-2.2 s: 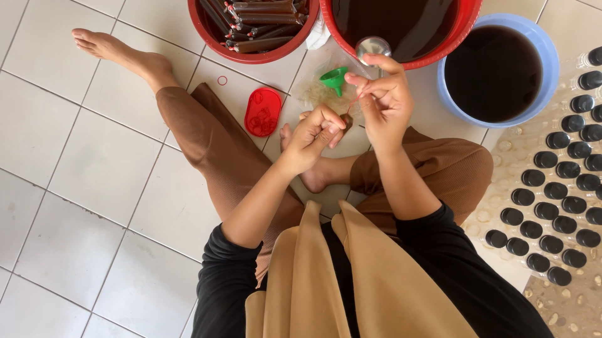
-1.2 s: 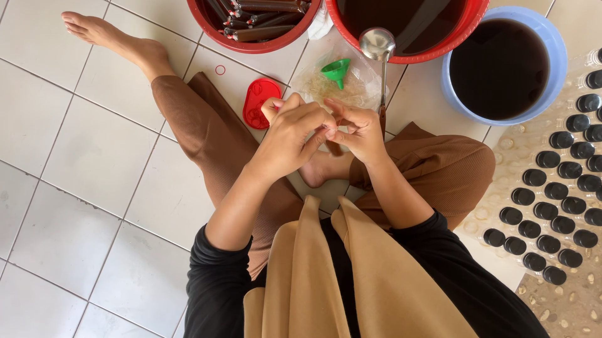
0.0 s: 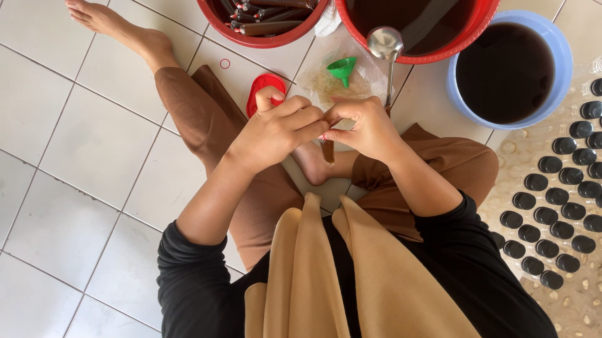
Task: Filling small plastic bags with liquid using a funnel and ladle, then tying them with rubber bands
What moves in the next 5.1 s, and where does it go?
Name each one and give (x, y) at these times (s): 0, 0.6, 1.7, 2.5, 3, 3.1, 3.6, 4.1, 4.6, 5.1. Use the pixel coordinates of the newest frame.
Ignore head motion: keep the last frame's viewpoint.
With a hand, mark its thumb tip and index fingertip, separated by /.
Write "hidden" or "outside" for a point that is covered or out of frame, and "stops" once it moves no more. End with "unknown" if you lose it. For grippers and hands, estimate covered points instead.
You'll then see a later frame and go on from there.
small plastic bag of brown liquid: (327, 148) (304, 140) (320, 130) (323, 143) (313, 142) (314, 141) (313, 115) (317, 117) (314, 134) (314, 113)
red rubber band: (322, 138) (307, 136) (315, 101) (327, 129) (328, 120) (328, 118) (329, 110) (323, 95) (323, 101) (319, 104)
left hand: (319, 119)/(315, 129) (299, 134)/(292, 138) (319, 103)/(320, 87) (333, 137)/(325, 133) (330, 134)/(323, 134) (331, 133)/(324, 133) (315, 102)/(314, 109) (316, 97)/(313, 102) (322, 117)/(321, 104) (321, 115)/(316, 110)
right hand: (320, 135)/(326, 128) (322, 124)/(320, 135) (330, 115)/(324, 123) (326, 128)/(332, 125) (327, 120)/(311, 118) (320, 120)/(307, 122) (341, 110)/(336, 110) (337, 97)/(341, 61) (328, 92)/(347, 54) (317, 107)/(349, 48)

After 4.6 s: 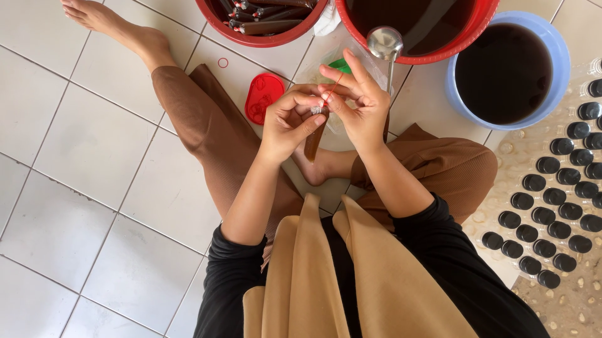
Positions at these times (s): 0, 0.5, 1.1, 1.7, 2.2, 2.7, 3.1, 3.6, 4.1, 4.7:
small plastic bag of brown liquid: (314, 134) (314, 114) (321, 133) (316, 119) (311, 127) (324, 130) (325, 125) (319, 140) (323, 144) (322, 127)
red rubber band: (323, 101) (318, 104) (321, 119) (315, 109) (306, 109) (312, 111) (318, 116) (320, 131) (323, 140) (326, 122)
left hand: (321, 118)/(321, 104) (321, 116)/(316, 111) (329, 109)/(325, 106) (290, 107)/(308, 115) (306, 113)/(315, 101) (320, 115)/(318, 103) (328, 123)/(326, 112) (328, 129)/(324, 128) (329, 138)/(327, 138) (321, 112)/(322, 116)
right hand: (328, 92)/(347, 54) (317, 107)/(349, 47) (319, 119)/(353, 42) (320, 114)/(331, 85) (314, 130)/(322, 115) (326, 127)/(334, 118) (324, 125)/(326, 115) (329, 128)/(315, 115) (327, 131)/(324, 130) (344, 126)/(339, 123)

